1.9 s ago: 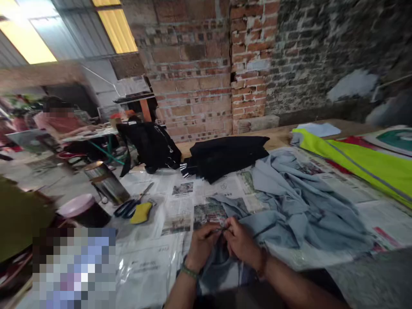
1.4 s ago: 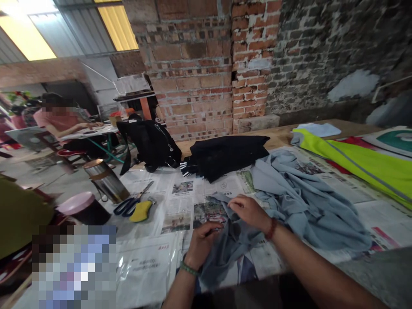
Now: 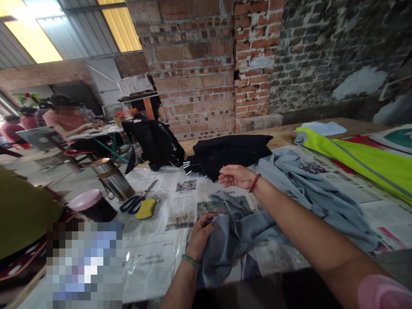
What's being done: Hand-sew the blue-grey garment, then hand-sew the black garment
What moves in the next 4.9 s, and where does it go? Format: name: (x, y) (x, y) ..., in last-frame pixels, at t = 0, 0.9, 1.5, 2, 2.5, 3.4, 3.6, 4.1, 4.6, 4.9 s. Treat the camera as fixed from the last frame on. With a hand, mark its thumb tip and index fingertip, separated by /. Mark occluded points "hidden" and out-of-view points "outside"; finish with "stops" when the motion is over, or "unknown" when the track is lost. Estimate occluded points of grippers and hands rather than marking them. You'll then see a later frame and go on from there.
blue-grey garment: (294, 201) (295, 200) (291, 209) stops
sewing needle with thread: (222, 170) (231, 159) (219, 201) (217, 214) (219, 216) (218, 215) (219, 216) (221, 218) (228, 211) (231, 195)
right hand: (222, 173)/(221, 172) (230, 162)/(230, 162) (224, 202)/(220, 204) (229, 217)/(217, 221) (225, 220)/(220, 226) (225, 226)/(220, 218) (222, 224)/(219, 223) (224, 221)/(222, 222) (232, 209)/(232, 213) (234, 191)/(232, 196)

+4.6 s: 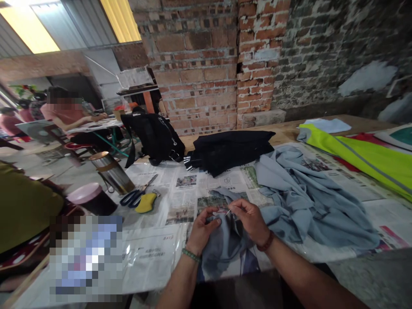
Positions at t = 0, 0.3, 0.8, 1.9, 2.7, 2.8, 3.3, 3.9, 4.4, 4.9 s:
blue-grey garment: (292, 209) (292, 209) (297, 198) (290, 209) (291, 209) (292, 210) (291, 209) (292, 209) (293, 208) (297, 198)
sewing needle with thread: (228, 207) (232, 191) (235, 160) (225, 222) (224, 217) (225, 217) (231, 201) (225, 203) (229, 189) (232, 167)
left hand: (221, 220)/(217, 211) (221, 220)/(218, 211) (221, 219)/(218, 211) (218, 218)/(214, 217) (222, 223)/(221, 221) (222, 223)/(222, 221) (222, 223)/(223, 220) (219, 220)/(218, 209) (217, 226)/(217, 220) (216, 226)/(217, 220)
right hand: (233, 205)/(232, 209) (235, 187)/(233, 192) (234, 165)/(234, 163) (227, 226)/(226, 232) (226, 221)/(224, 226) (226, 222)/(223, 220) (234, 200)/(234, 210) (225, 205)/(226, 207) (229, 190)/(231, 193) (231, 168)/(233, 168)

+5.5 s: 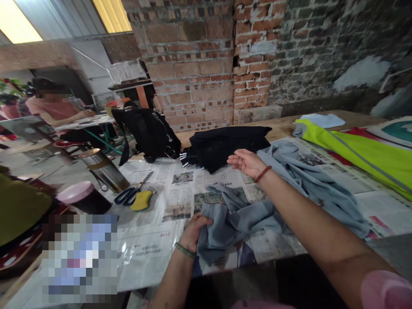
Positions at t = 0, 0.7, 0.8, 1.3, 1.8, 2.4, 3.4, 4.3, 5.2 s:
blue-grey garment: (296, 185) (286, 204) (287, 204) (287, 204) (287, 204) (287, 205) (286, 205) (291, 190) (285, 204)
sewing needle with thread: (236, 152) (216, 205) (218, 205) (219, 206) (214, 204) (213, 211) (220, 181) (226, 152) (215, 212)
left hand: (213, 222)/(213, 216) (213, 213)/(213, 209) (213, 213)/(213, 209) (213, 213)/(214, 209) (214, 212)/(212, 211) (213, 212)/(210, 209) (215, 214)/(214, 210) (209, 211)/(209, 210) (210, 214)/(209, 212)
right hand: (236, 152)/(237, 152) (223, 208)/(217, 212) (224, 208)/(218, 213) (224, 212)/(218, 216) (223, 210)/(214, 205) (215, 211)/(211, 212) (218, 182)/(219, 186) (227, 155)/(226, 154) (215, 218)/(217, 225)

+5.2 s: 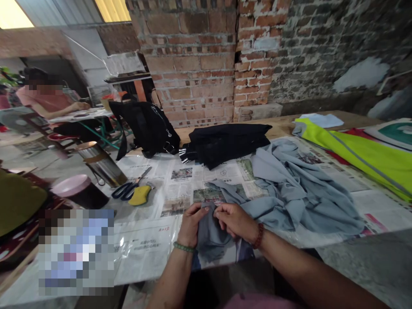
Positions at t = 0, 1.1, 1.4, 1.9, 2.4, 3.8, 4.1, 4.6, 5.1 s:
blue-grey garment: (285, 200) (284, 198) (284, 198) (284, 198) (284, 199) (285, 189) (283, 197) stops
sewing needle with thread: (215, 208) (216, 202) (216, 202) (215, 201) (223, 186) (221, 170) (215, 200) (216, 202) (213, 202)
left hand: (210, 210)/(208, 207) (213, 209)/(212, 204) (215, 211)/(215, 207) (216, 211)/(214, 204) (216, 212)/(216, 211) (210, 207)/(209, 204) (210, 207)/(208, 204) (211, 207)/(209, 205) (213, 209)/(210, 208)
right hand: (215, 214)/(216, 220) (219, 202)/(216, 201) (219, 201)/(214, 205) (217, 204)/(218, 203) (221, 186)/(224, 189) (222, 172)/(221, 171) (220, 203)/(215, 205) (220, 208)/(214, 211) (218, 207)/(213, 208)

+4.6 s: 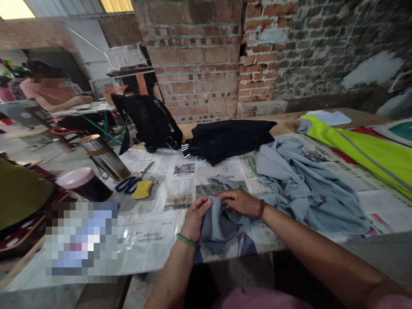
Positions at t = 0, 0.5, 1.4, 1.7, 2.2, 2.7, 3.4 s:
sewing needle with thread: (219, 197) (215, 197) (218, 200) (215, 196) (217, 198) (215, 200) (224, 175)
right hand: (223, 203)/(216, 206) (220, 202)/(215, 203) (225, 206)/(219, 210) (223, 202)/(215, 198) (221, 212)/(218, 202) (218, 204)/(216, 204) (226, 170)/(228, 172)

